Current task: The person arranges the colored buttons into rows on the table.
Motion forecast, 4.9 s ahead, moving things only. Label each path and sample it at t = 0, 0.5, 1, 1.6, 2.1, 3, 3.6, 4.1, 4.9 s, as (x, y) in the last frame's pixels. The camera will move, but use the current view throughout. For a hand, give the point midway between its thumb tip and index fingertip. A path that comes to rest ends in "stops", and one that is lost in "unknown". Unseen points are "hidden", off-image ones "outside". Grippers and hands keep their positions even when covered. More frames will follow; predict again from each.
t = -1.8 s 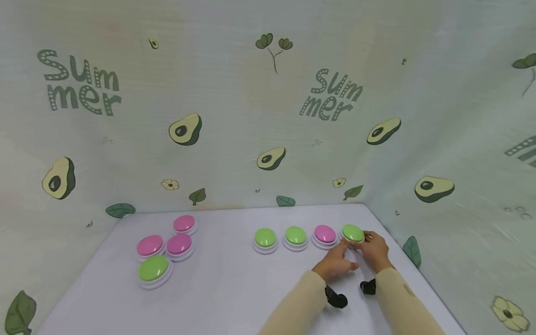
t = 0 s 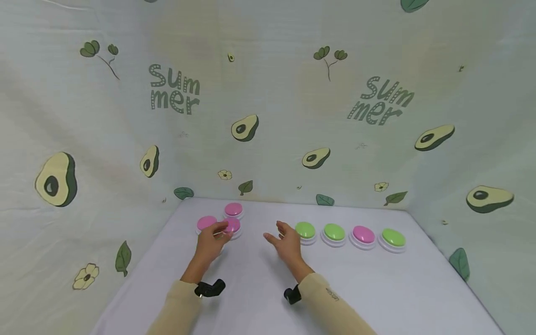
green button with white base: (211, 244) (211, 243) (211, 243) (215, 245) (237, 244) (302, 253) (310, 254) stops
left hand: (230, 231) (202, 246) (204, 247) (209, 249) (230, 248) (296, 258) (304, 259) stops
right hand: (272, 231) (232, 242) (220, 247) (220, 248) (242, 247) (308, 258) (316, 261) stops

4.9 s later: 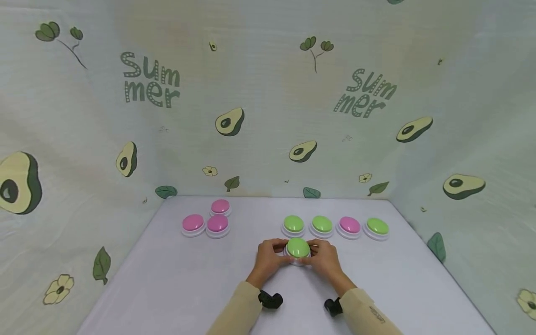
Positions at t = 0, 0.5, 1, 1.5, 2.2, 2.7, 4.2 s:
deep pink button with white base: (218, 225) (218, 225) (218, 225) (218, 225) (218, 224) (227, 227) (254, 230)
left hand: (293, 254) (292, 254) (281, 252) (218, 229) (214, 229) (221, 231) (249, 234)
right hand: (305, 256) (306, 257) (302, 252) (271, 242) (244, 240) (240, 236) (261, 233)

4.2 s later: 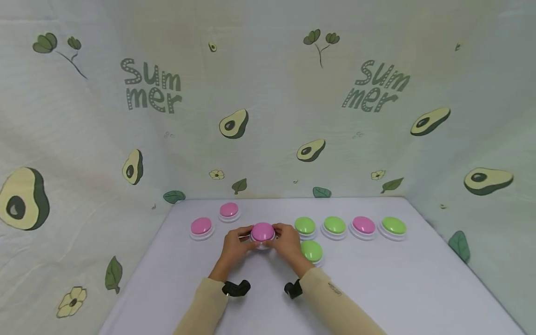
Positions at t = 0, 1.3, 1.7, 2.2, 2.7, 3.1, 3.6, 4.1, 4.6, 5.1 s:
deep pink button with white base: (262, 234) (341, 244) (348, 250) (350, 250) (350, 250) (350, 250) (349, 253) (347, 254) (344, 250) (344, 250)
left hand: (257, 238) (338, 249) (344, 254) (345, 256) (343, 256) (343, 256) (346, 257) (335, 249) (259, 229) (201, 227)
right hand: (269, 237) (349, 249) (355, 255) (355, 257) (355, 258) (356, 258) (357, 260) (357, 260) (329, 242) (265, 238)

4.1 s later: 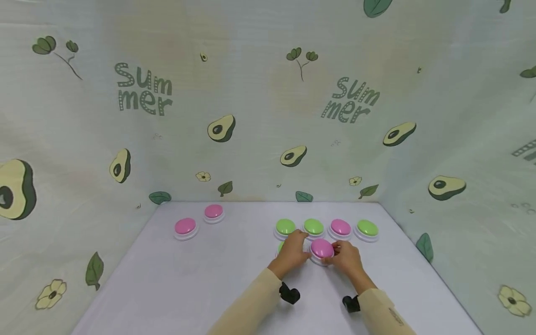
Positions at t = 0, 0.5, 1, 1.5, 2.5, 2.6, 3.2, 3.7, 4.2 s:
light pink button with white base: (185, 227) (185, 227) (186, 226) (187, 227) (220, 240) (220, 240) (220, 240) (222, 241) (247, 235)
left hand: (311, 247) (241, 228) (186, 225) (181, 231) (213, 242) (213, 242) (212, 243) (215, 244) (241, 239)
right hand: (332, 258) (307, 240) (247, 236) (229, 241) (225, 242) (225, 243) (223, 243) (226, 243) (252, 237)

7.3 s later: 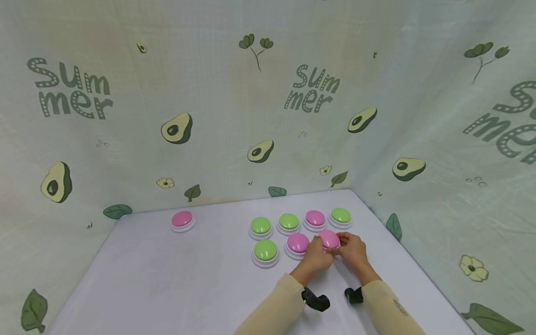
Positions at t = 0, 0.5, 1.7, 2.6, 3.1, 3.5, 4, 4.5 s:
pink button with white base: (182, 221) (182, 221) (182, 221) (182, 221) (182, 221) (180, 219) (192, 225) (206, 233)
left hand: (328, 250) (329, 251) (325, 244) (215, 219) (174, 219) (173, 219) (187, 224) (200, 236)
right hand: (336, 246) (337, 246) (332, 237) (250, 225) (214, 235) stops

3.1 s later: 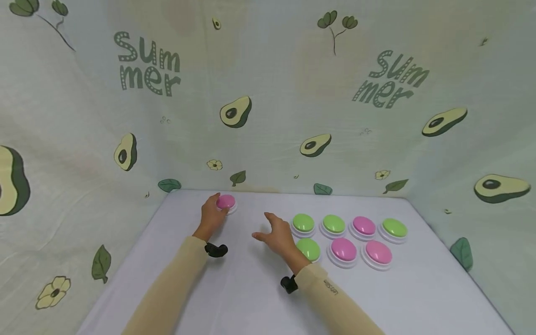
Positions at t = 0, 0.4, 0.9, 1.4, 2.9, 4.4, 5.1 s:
pink button with white base: (226, 203) (226, 203) (237, 210) (250, 221) (290, 219) (416, 250) hidden
left hand: (222, 202) (221, 202) (233, 210) (245, 223) (284, 222) (419, 267) unknown
right hand: (261, 226) (259, 230) (254, 228) (257, 227) (297, 221) (427, 254) unknown

